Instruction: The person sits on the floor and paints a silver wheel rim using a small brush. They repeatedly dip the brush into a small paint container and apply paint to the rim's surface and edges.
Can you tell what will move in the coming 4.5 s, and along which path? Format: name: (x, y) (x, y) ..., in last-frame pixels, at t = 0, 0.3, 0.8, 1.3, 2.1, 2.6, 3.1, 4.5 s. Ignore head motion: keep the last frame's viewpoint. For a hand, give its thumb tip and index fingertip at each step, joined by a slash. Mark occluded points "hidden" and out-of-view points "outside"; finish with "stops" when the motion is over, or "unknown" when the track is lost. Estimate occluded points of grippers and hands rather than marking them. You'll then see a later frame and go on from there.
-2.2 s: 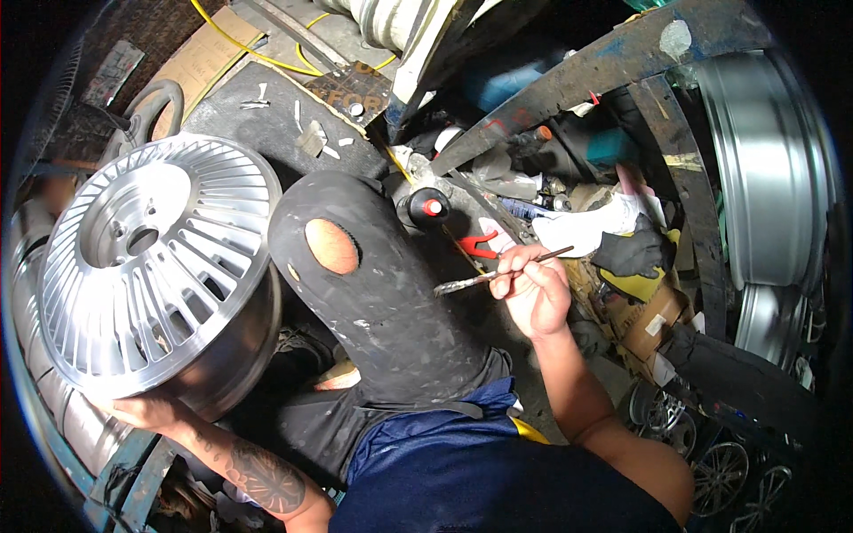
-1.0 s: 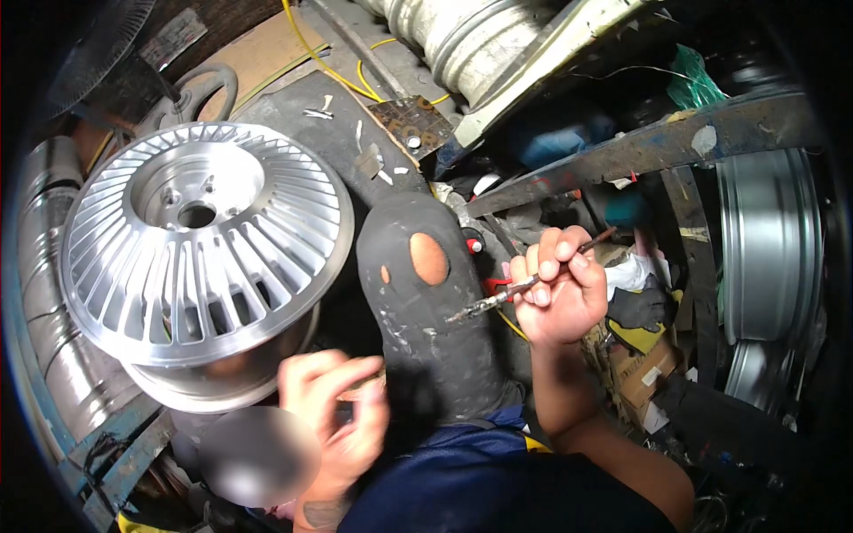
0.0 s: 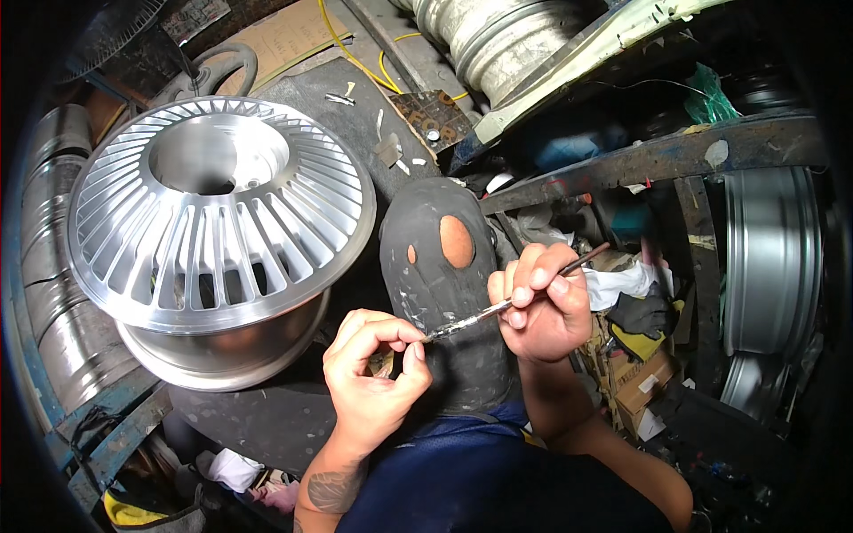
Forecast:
small paintbrush: (509, 302) (510, 303) (504, 298) (506, 305) (506, 312) (498, 316) (499, 313) (599, 284)
left hand: (420, 347)/(416, 338) (423, 345)/(417, 338) (422, 346)/(416, 342) (419, 346)/(413, 345) (418, 349)/(412, 348) (408, 348)/(402, 350) (411, 350)/(406, 344) (377, 317)/(370, 309)
right hand: (559, 281)/(541, 283) (556, 281)/(539, 281) (549, 266)/(533, 270) (548, 280)/(531, 283) (548, 289)/(528, 289) (537, 295)/(519, 296) (540, 291)/(518, 293) (601, 284)/(579, 275)

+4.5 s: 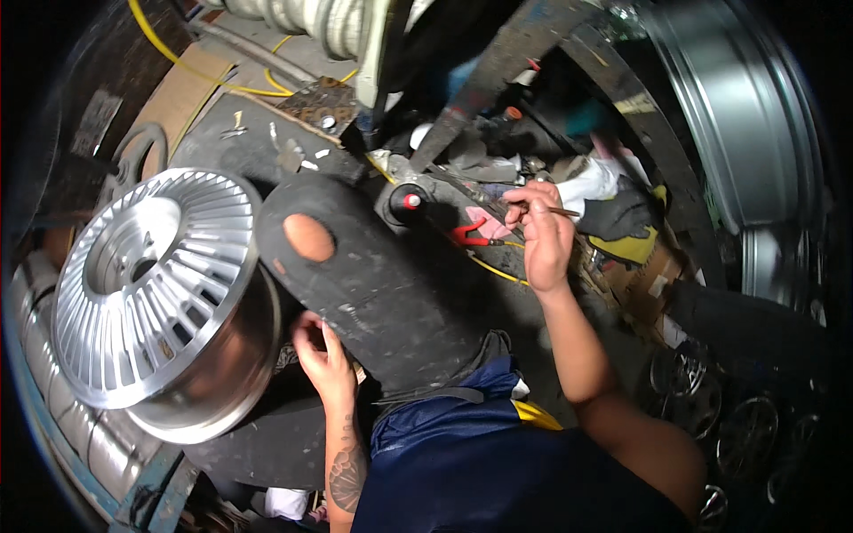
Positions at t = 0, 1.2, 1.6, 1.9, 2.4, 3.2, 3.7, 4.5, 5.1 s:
small paintbrush: (536, 205) (501, 316) (500, 312) (505, 310) (493, 207) hidden hidden hidden hidden
plastic bottle with orange cap: (500, 125) (500, 125) (500, 125) (500, 125) (500, 125) (533, 172) (493, 302) (502, 316) (500, 302)
left hand: (321, 321)/(314, 316) (392, 344)/(349, 308) (381, 351)/(354, 307) (381, 350)/(360, 306) (373, 355)/(359, 315) stops
right hand: (537, 204)/(510, 203) (492, 313)/(486, 310) (496, 304)/(490, 304) (492, 307)/(488, 311) (498, 157)/(497, 162) (519, 176)/(547, 160) (485, 313)/(492, 300) (490, 324)/(502, 313) (489, 317)/(490, 298)

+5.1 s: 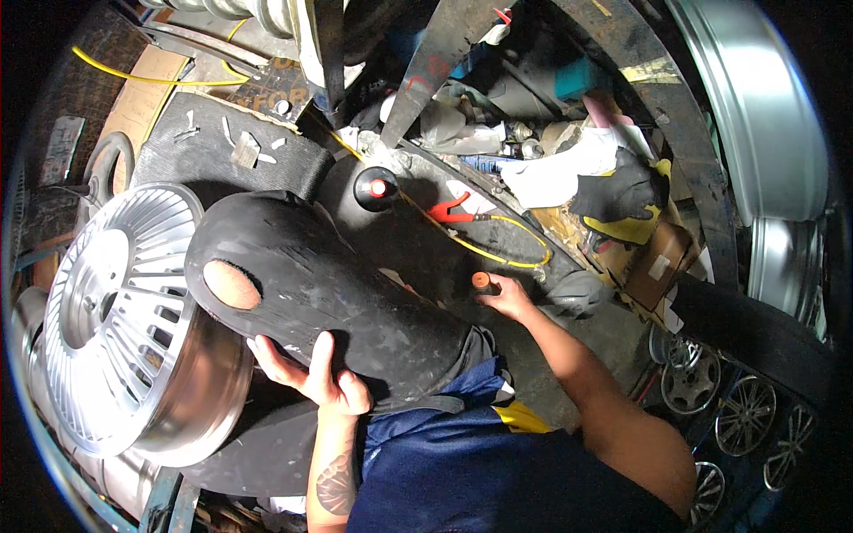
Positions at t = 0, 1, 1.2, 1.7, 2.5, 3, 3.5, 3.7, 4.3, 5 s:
small paintbrush: hidden hidden hidden (509, 276) (507, 277) (508, 275) (497, 284) (497, 289) (491, 275) (489, 280)
plastic bottle with orange cap: (486, 285) (483, 97) stops
right hand: (476, 299)/(478, 277) (493, 120)/(503, 114) (477, 198)/(468, 196) (506, 270)/(498, 278) (497, 278)/(492, 283) (497, 277)/(491, 279) (493, 279)/(486, 281) (488, 286)/(481, 289) (481, 278)/(477, 280) (481, 282)/(480, 285)

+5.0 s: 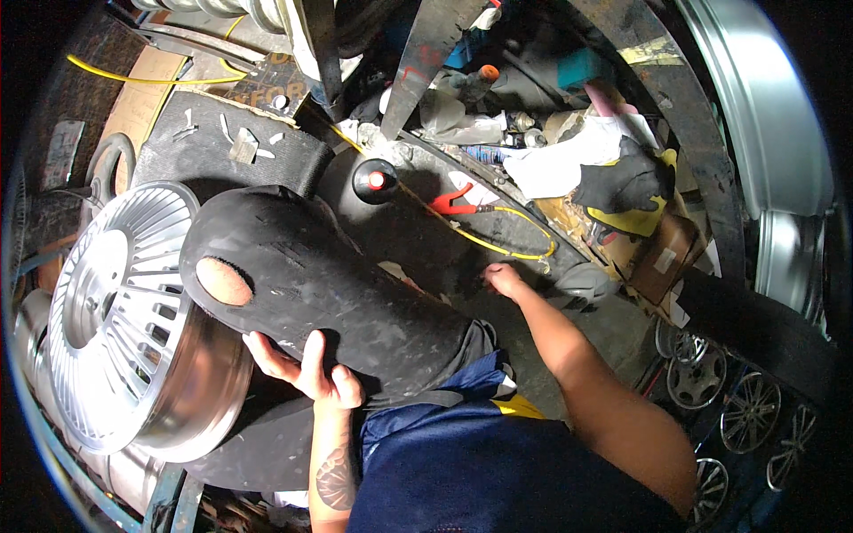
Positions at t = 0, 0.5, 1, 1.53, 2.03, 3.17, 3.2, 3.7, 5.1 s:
small paintbrush: (493, 272) (502, 273) (502, 275) (497, 282) (502, 274) (464, 266) (461, 268) (460, 258) (427, 250)
left hand: (341, 369)/(313, 331) (340, 366)/(318, 330) (339, 368)/(316, 331) (340, 368)/(316, 332) (340, 369)/(315, 332) (342, 366)/(322, 331) (341, 366)/(322, 330) (343, 361)/(325, 327) (350, 355)/(339, 322)
right hand: (485, 274)/(484, 277) (491, 273)/(488, 274) (494, 279)/(488, 280) (488, 283)/(486, 281) (496, 274)/(494, 270) (458, 261)/(456, 252) (455, 266)/(452, 257) (448, 258)/(443, 250) (484, 202)/(437, 237)

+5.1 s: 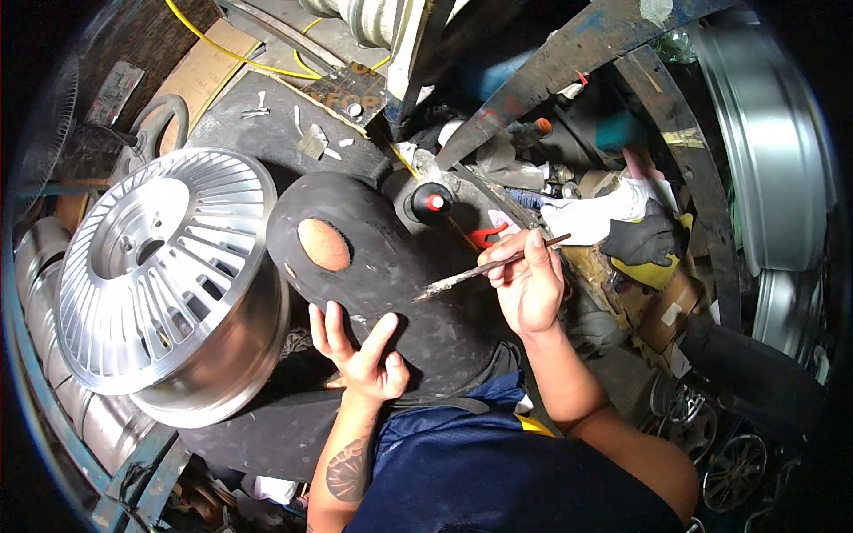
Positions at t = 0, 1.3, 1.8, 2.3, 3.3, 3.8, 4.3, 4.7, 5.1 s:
small paintbrush: (490, 265) (483, 326) (490, 336) (490, 340) (497, 358) (477, 369) (463, 372) (451, 374) (446, 368)
left hand: (395, 350)/(392, 317) (425, 336)/(408, 296) (416, 332)/(405, 296) (407, 339)/(354, 309) (400, 347)/(407, 307) (399, 371)/(392, 350) (388, 373)/(381, 365) (382, 371)/(375, 363) (380, 367)/(371, 356)
right hand: (543, 234)/(500, 255) (503, 335)/(479, 324) (511, 342)/(487, 334) (511, 348)/(492, 341) (515, 362)/(498, 358) (514, 372)/(496, 375) (490, 376)/(473, 382) (474, 382)/(460, 385) (471, 371)/(454, 378)

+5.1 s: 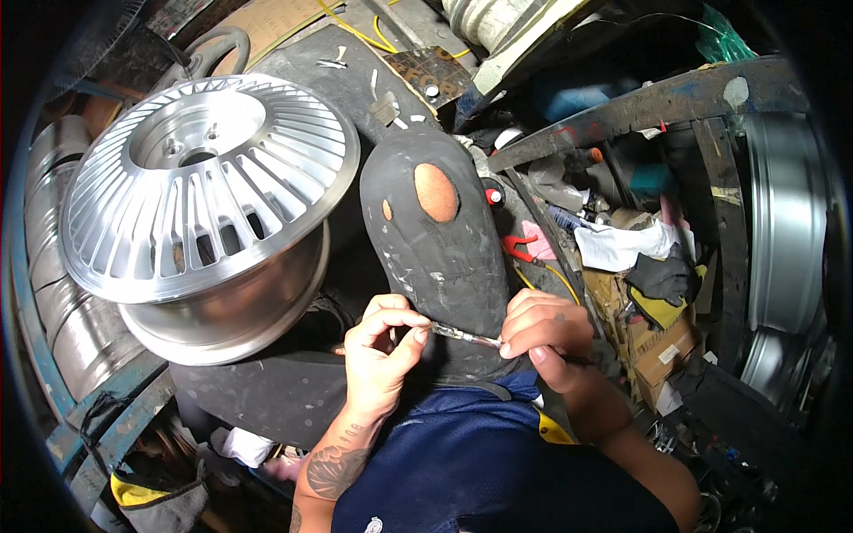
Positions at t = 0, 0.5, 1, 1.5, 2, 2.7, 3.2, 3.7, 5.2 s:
small paintbrush: (504, 344) (504, 340) (498, 343) (498, 335) (551, 308) (529, 333) (519, 332) (517, 332) (535, 303)
left hand: (429, 335)/(424, 322) (427, 329)/(420, 316) (418, 326)/(416, 316) (415, 322)/(412, 315) (400, 311)/(399, 320) (436, 350)/(442, 316) (463, 367)/(477, 362) (446, 364)/(444, 375) (449, 367)/(468, 355)
right hand: (533, 348)/(514, 353) (530, 344)/(511, 348) (520, 346)/(502, 349) (523, 338)/(503, 342) (578, 298)/(552, 304) (521, 325)/(520, 322) (512, 328)/(506, 324) (513, 328)/(507, 327) (532, 301)/(528, 295)

